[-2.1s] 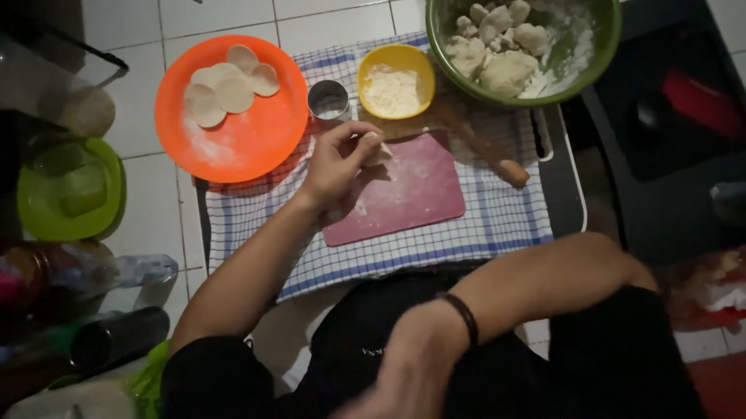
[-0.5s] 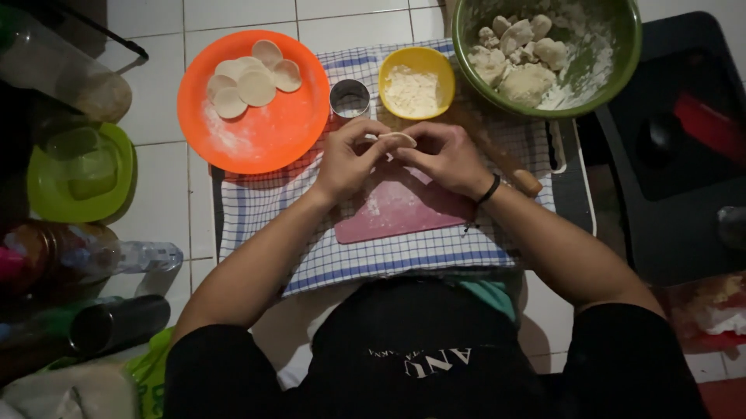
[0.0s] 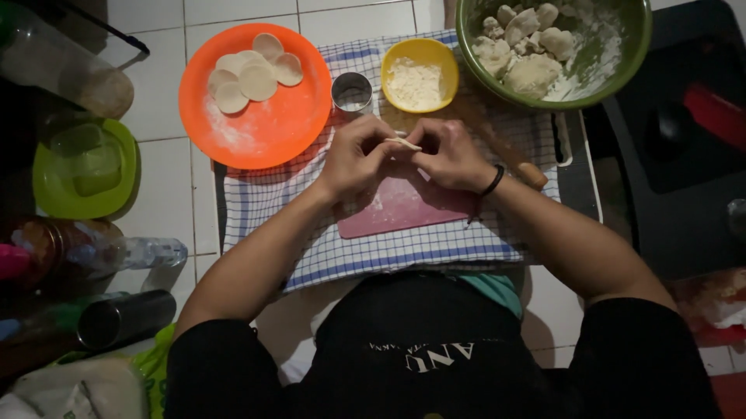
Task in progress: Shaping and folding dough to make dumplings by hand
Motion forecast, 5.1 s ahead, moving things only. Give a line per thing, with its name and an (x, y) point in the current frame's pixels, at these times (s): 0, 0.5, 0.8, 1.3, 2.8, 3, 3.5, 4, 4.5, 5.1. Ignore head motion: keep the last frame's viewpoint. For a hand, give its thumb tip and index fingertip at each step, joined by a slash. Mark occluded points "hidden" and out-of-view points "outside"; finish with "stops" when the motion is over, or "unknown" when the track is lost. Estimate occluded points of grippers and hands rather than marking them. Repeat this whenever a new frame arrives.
small round dough wrapper: (401, 144) (398, 132) (396, 139) (395, 143) (397, 159) (401, 147) (402, 146) (398, 144) (403, 151) (400, 150)
left hand: (404, 146)/(400, 144) (413, 154)/(409, 132) (402, 156)/(399, 133) (397, 164)/(395, 126) (400, 163)/(392, 159) (398, 145)/(395, 143) (400, 144)/(404, 142) (399, 139)/(401, 139) (403, 152)/(400, 156) (396, 148)/(394, 153)
right hand: (403, 156)/(404, 147) (402, 142)/(403, 136) (399, 144)/(400, 142) (399, 145)/(403, 145) (392, 174)/(402, 174) (391, 166)/(404, 172) stops

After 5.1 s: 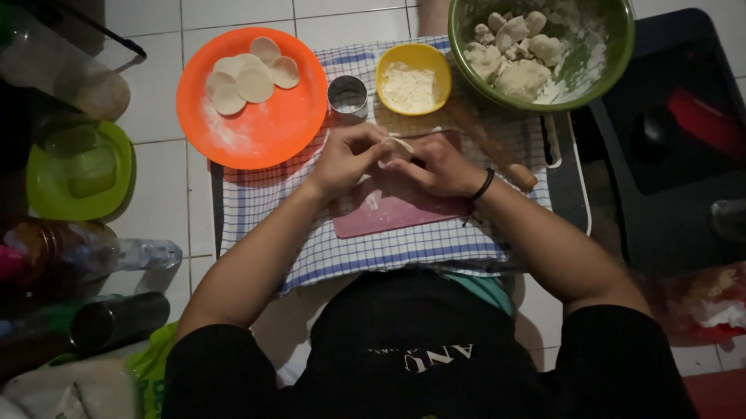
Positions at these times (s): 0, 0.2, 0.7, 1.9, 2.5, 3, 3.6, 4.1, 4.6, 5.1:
left hand: (394, 146)/(391, 151) (390, 137)/(388, 144) (395, 145)/(396, 151) (389, 144)/(392, 122) (388, 138)/(391, 127) (388, 146)/(399, 137) (389, 139)/(392, 125) (389, 141)/(393, 117) (389, 138)/(397, 127) (397, 160)/(402, 119)
right hand: (391, 163)/(405, 172) (393, 169)/(408, 171) (395, 154)/(416, 175) (405, 138)/(429, 166) (398, 151)/(418, 163) (394, 156)/(411, 174) (391, 161)/(411, 175) (397, 151)/(420, 171) (398, 145)/(416, 172) (394, 153)/(419, 171)

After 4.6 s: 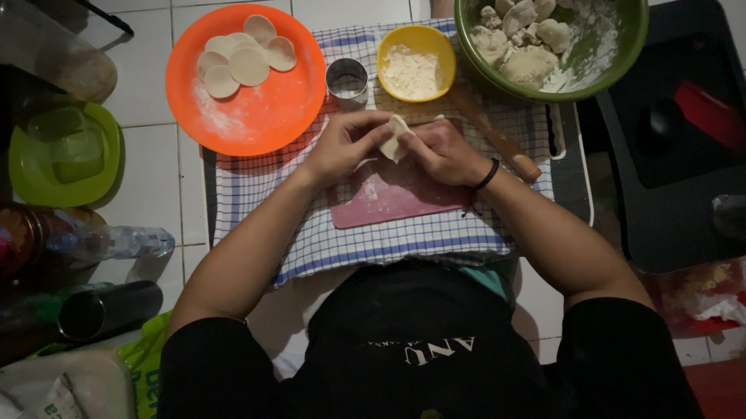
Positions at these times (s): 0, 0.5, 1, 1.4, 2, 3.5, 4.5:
left hand: (391, 126)/(399, 115) (399, 149)/(405, 106) (396, 143)/(401, 105) (393, 134)/(394, 124) (397, 145)/(395, 140) (389, 125)/(391, 120) (399, 138)/(395, 136)
right hand: (401, 134)/(419, 162) (396, 142)/(422, 161) (402, 129)/(428, 157) (390, 149)/(420, 165) (390, 160)/(413, 171) (389, 162)/(408, 164) (389, 156)/(405, 164)

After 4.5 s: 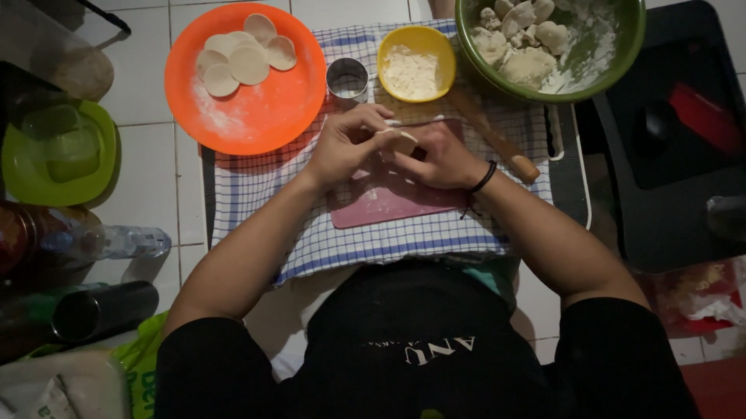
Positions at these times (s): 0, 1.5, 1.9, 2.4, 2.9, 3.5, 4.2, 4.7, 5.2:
right hand: (389, 155)/(405, 163) (392, 155)/(408, 167) (391, 156)/(409, 165) (393, 156)/(413, 165) (393, 159)/(411, 166) (393, 155)/(411, 167) (397, 151)/(411, 165) (402, 142)/(419, 168) (395, 146)/(418, 167)

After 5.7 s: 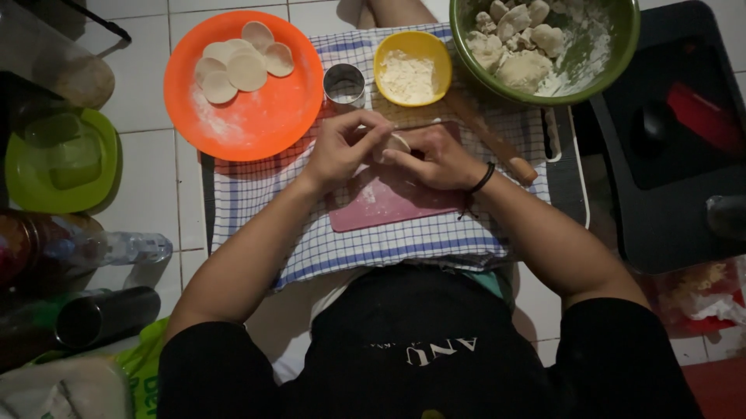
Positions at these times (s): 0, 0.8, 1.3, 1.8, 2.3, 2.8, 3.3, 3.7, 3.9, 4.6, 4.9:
left hand: (386, 130)/(390, 134) (393, 136)/(387, 146) (396, 147)/(389, 145) (395, 135)/(394, 133) (393, 135)/(392, 135) (387, 126)/(387, 132) (376, 113)/(380, 115) (392, 134)/(393, 124) (394, 139)/(391, 132) (393, 136)/(393, 122) (395, 142)/(397, 128)

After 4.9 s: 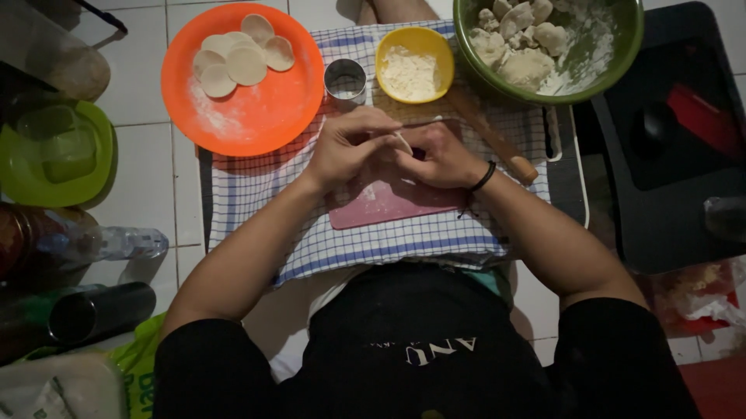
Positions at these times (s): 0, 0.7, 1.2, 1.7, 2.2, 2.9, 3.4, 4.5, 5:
left hand: (396, 140)/(399, 126) (395, 138)/(396, 137) (383, 119)/(397, 121) (393, 138)/(392, 139) (383, 118)/(385, 123) (394, 135)/(390, 134) (393, 136)/(390, 139) (390, 133)/(387, 140) (392, 134)/(392, 135)

